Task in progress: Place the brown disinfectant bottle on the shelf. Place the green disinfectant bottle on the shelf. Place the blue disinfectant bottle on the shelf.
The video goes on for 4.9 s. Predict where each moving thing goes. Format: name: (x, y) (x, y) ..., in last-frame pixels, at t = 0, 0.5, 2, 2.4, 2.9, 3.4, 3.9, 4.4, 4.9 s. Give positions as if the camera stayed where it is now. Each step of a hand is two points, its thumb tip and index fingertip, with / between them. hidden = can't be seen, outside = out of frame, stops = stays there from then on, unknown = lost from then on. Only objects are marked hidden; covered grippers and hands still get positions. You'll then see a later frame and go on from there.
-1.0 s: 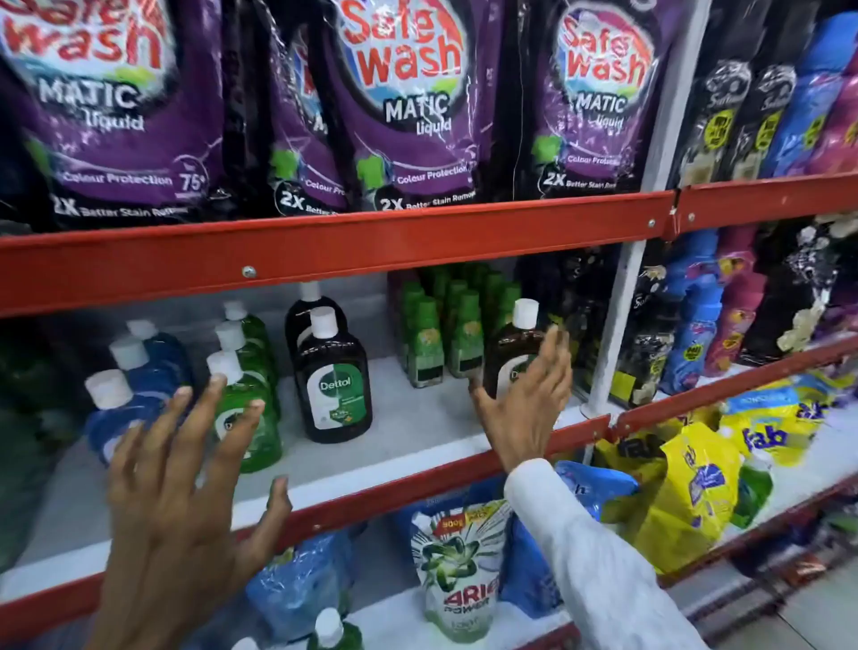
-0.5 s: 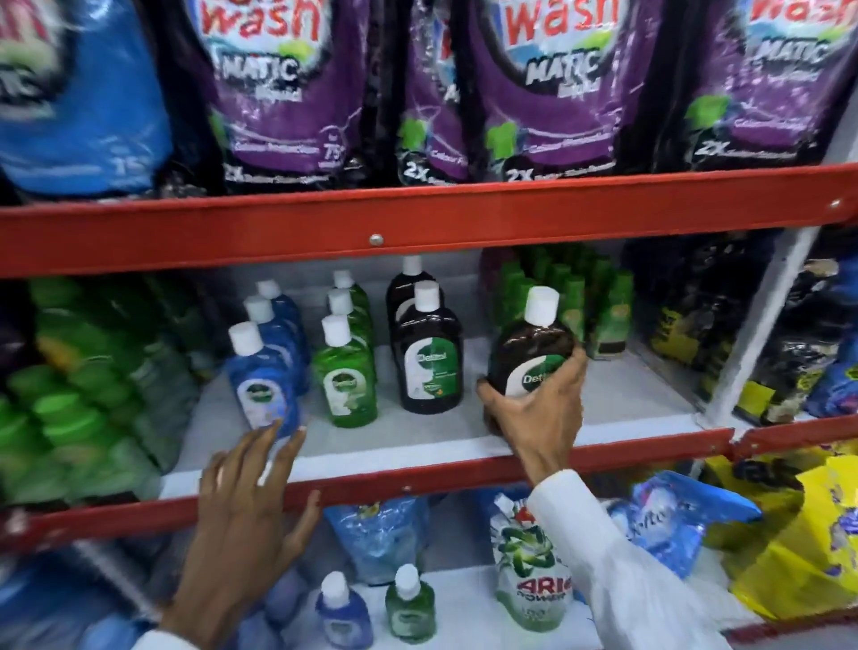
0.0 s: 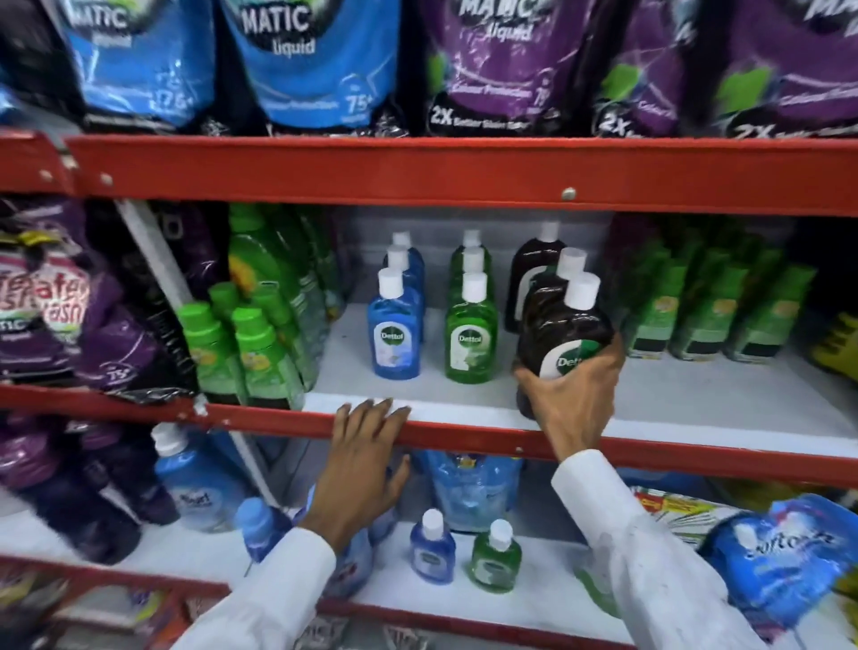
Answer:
green Dettol bottle: (496, 559) (496, 559) (466, 366) (455, 368) stops
blue Dettol bottle: (433, 550) (433, 550) (433, 550) (433, 550) (424, 536) (382, 370) (377, 357) (386, 357) (388, 357)
left hand: (406, 463)/(403, 415) (402, 472)/(402, 420) (395, 481)/(408, 412) (371, 482)/(385, 412) (362, 487)/(386, 412) (330, 462)/(346, 406) (339, 417)/(341, 382) (378, 393)/(370, 369) (379, 395)/(369, 371)
right hand: (512, 367)/(606, 330) (510, 536)/(525, 502) (458, 372)/(485, 320) (455, 516)/(453, 483) (417, 530)/(425, 505) (372, 348)/(390, 310) (367, 336)/(390, 308) (397, 390)/(405, 377) (404, 383)/(412, 371)

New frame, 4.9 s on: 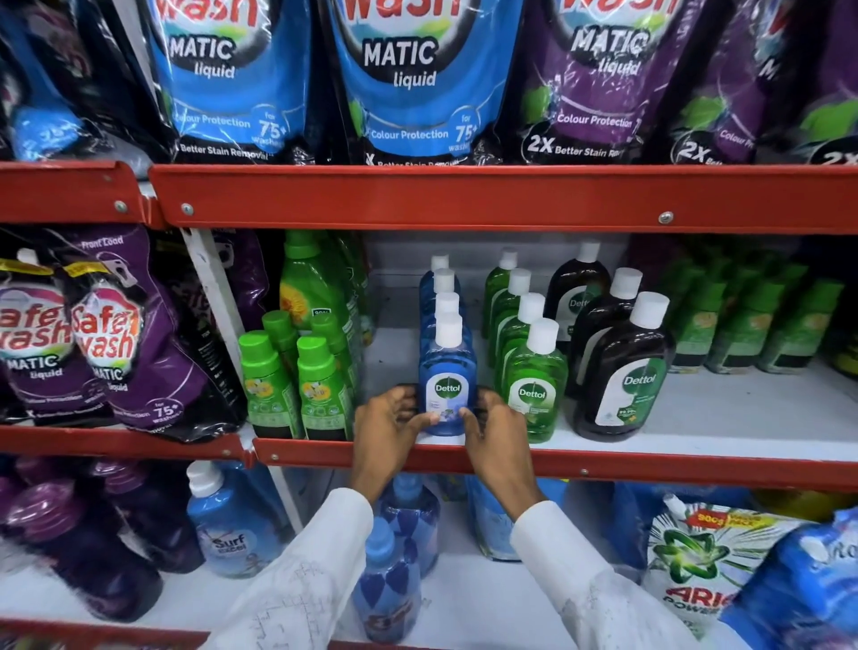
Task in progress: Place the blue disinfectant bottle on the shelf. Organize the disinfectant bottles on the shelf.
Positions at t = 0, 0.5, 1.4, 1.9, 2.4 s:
left hand: (439, 419)/(425, 395) (493, 431)/(491, 409) (522, 419)/(501, 391) (608, 422)/(583, 394) (601, 416)/(574, 393)
right hand: (465, 406)/(470, 393) (571, 427)/(578, 404) (566, 420)/(567, 400) (653, 419)/(649, 387) (657, 412)/(654, 395)

